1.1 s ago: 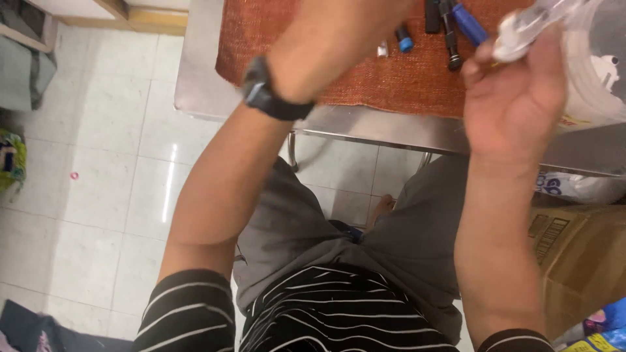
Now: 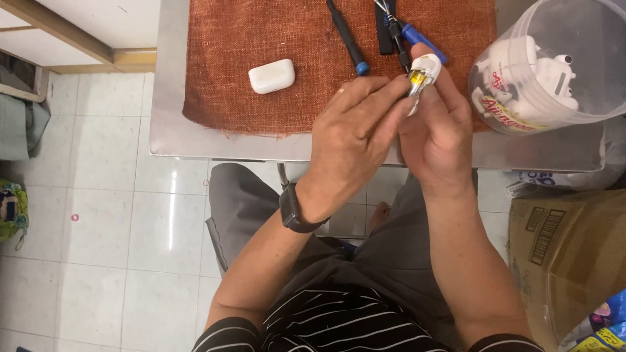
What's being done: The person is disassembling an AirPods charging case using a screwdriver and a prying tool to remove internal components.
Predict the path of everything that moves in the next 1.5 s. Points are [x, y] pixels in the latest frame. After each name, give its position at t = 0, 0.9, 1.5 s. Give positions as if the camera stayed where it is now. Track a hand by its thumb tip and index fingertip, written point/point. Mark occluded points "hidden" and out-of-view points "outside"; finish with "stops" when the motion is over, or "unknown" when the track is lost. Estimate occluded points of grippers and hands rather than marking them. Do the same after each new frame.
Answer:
white AirPods case inner assembly with exposed electronics: [424, 76] [408, 89] [405, 81]
left hand: [409, 104]/[405, 79] [398, 93]/[373, 123] [391, 86]/[385, 109]
right hand: [425, 87]/[417, 51] [420, 91]/[402, 57] [409, 86]/[414, 52]

